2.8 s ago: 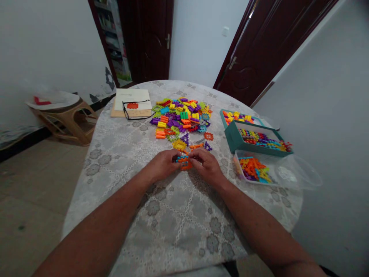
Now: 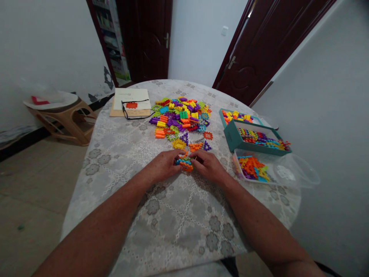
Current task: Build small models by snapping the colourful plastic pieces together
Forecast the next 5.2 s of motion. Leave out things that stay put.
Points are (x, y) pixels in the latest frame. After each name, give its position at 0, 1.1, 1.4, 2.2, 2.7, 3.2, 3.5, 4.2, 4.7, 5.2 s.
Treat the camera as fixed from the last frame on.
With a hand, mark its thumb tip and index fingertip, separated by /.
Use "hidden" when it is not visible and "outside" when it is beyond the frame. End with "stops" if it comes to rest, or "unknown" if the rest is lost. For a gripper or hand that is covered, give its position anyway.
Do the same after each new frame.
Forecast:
stack of blue and orange pieces: (185, 163) (185, 162) (179, 152) (191, 166) (239, 142) (247, 135) (246, 135) hidden hidden hidden
lime green flat piece: (190, 158) (190, 156) (230, 141) hidden hidden hidden hidden hidden hidden hidden
orange triangle piece: (196, 146) (196, 146) hidden hidden hidden hidden hidden hidden (201, 141) (254, 158)
left hand: (183, 167)/(188, 157) (180, 164)/(187, 157) (178, 155)/(177, 155) (191, 171)/(193, 165) (184, 156)/(183, 154) (174, 148)/(173, 147) (172, 149)/(172, 147) (174, 159)/(177, 153) (177, 161)/(178, 157) (178, 162)/(177, 160)
right hand: (192, 161)/(189, 159) (197, 157)/(193, 155) (237, 145)/(233, 142) (195, 169)/(192, 162) (244, 143)/(243, 141) (251, 131)/(248, 130) (252, 130)/(246, 130) (196, 154)/(193, 146) (207, 144)/(204, 144) (262, 161)/(259, 156)

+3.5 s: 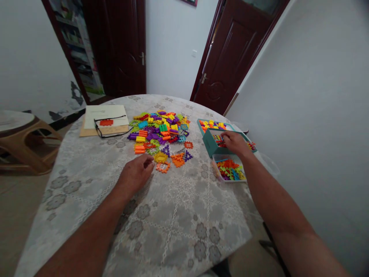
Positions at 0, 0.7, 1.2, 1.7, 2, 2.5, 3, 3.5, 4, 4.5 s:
orange square frame piece: (163, 167) (163, 167) (163, 167) (163, 172) (162, 174) (157, 173) (163, 175) hidden hidden hidden
orange square gear piece: (178, 161) (177, 160) (178, 166) (178, 166) (178, 166) (177, 166) (169, 172) (160, 171) (154, 169) (155, 169)
orange triangle piece: hidden hidden (183, 151) (230, 161) (227, 165) hidden hidden hidden hidden hidden
left hand: (154, 163)/(154, 161) (157, 173)/(160, 167) (160, 175)/(162, 170) (162, 176)/(161, 173) (161, 179)/(160, 177) (155, 173)/(163, 164) (164, 175)/(169, 165) (157, 173)/(159, 171) (150, 171)/(152, 170) (151, 172)/(156, 165)
right hand: (225, 136)/(221, 137) (179, 164)/(176, 157) (189, 153)/(186, 154) (236, 162)/(234, 159) (230, 163)/(228, 159) (180, 170)/(174, 162) (175, 171)/(170, 168) (172, 168)/(167, 162) (166, 162)/(164, 159) (166, 170)/(158, 166)

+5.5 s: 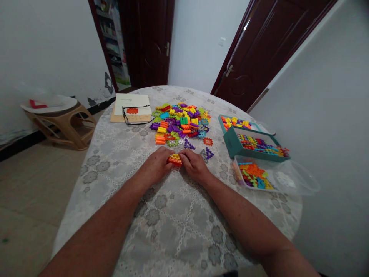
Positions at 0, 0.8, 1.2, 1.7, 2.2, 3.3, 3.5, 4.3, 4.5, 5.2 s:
orange square gear piece: (175, 162) (174, 162) (175, 162) (174, 162) (176, 161) (252, 142) (255, 142) hidden hidden hidden
yellow square gear piece: (175, 158) (174, 158) (175, 158) (174, 158) (176, 159) (250, 141) (253, 142) hidden hidden hidden
red-orange square frame piece: (208, 142) (204, 143) (198, 145) (182, 153) (177, 157) (255, 142) (258, 142) hidden hidden hidden
purple triangle piece: (209, 153) (209, 153) (209, 153) (209, 153) (209, 153) (209, 153) (209, 153) (207, 158) (206, 159) (194, 167)
grey triangle piece: (203, 154) (203, 154) (203, 154) (203, 154) (203, 154) (203, 154) (203, 154) (203, 154) (203, 154) (196, 163)
left hand: (170, 164)/(177, 157) (170, 164)/(175, 152) (171, 164)/(176, 154) (170, 164)/(175, 147) (173, 164)/(177, 149) (177, 162)/(178, 155) (176, 161)/(178, 155) (175, 172)/(176, 165) (175, 172)/(175, 165) (174, 169)/(177, 164)
right hand: (181, 156)/(178, 157) (203, 148)/(204, 146) (199, 148)/(199, 150) (190, 153)/(188, 155) (178, 165)/(174, 155) (258, 145)/(252, 141) (260, 146)/(252, 139) (210, 162)/(210, 159) (209, 161)/(207, 159) (195, 170)/(193, 154)

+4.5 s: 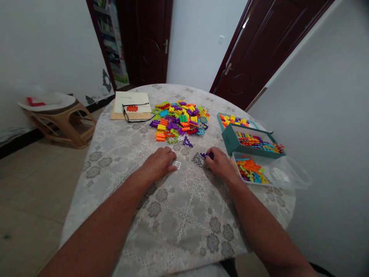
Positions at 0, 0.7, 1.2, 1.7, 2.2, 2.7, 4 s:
purple triangle piece: (205, 155) (193, 163) (216, 158) (260, 163) hidden hidden hidden
grey triangle piece: (197, 159) (196, 157) (216, 155) hidden hidden hidden hidden
small white square piece: (176, 164) (176, 164) (176, 164) (179, 162) (173, 157) (170, 151) (178, 157)
left hand: (175, 168)/(175, 161) (174, 165)/(176, 160) (174, 164)/(174, 160) (178, 161)/(178, 161) (173, 157)/(175, 157) (166, 156)/(172, 154) (180, 160)/(179, 161)
right hand: (207, 158)/(206, 156) (194, 166)/(192, 151) (216, 162)/(212, 150) (257, 159)/(258, 147) (193, 156)/(188, 150) (187, 146)/(188, 142) (226, 163)/(222, 158)

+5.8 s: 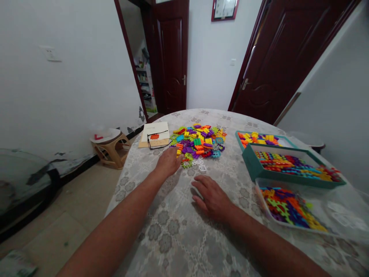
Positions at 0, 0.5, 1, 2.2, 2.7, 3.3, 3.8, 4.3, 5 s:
black-framed glasses: (158, 140) (158, 140) (157, 137) (157, 133) (159, 131) stops
bunch of colourful plastic pieces: (187, 153) (187, 153) (187, 153) (187, 153) (187, 153) (184, 154) (195, 162) (217, 171) (232, 177)
left hand: (182, 155)/(179, 148) (160, 148)/(158, 147) (155, 146)/(155, 147) (152, 141)/(152, 143) (162, 141)/(164, 139) (187, 142)/(184, 140) (195, 149)/(190, 148) unknown
right hand: (198, 198)/(193, 186) (199, 194)/(193, 189) (200, 195)/(193, 189) (200, 195)/(193, 189) (200, 195)/(194, 189) (200, 194)/(193, 187) (197, 188)/(197, 172) (204, 182)/(205, 167) (213, 176)/(211, 165)

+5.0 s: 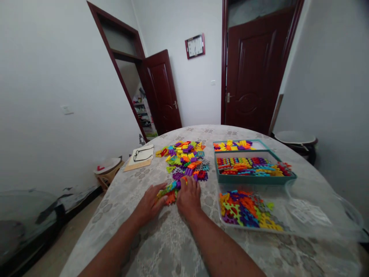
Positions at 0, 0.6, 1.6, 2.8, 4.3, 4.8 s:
bunch of colourful plastic pieces: (176, 187) (178, 181) (166, 183) (151, 190) (155, 188) (156, 191)
left hand: (165, 195)/(168, 185) (176, 201)/(174, 182) (179, 184)/(179, 178) (175, 184)/(178, 184) (175, 193)/(183, 185) (175, 188)/(179, 188)
right hand: (182, 190)/(182, 179) (181, 189)/(179, 179) (195, 184)/(197, 173) (174, 190)/(171, 179) (173, 190)/(176, 176) (175, 197)/(171, 182)

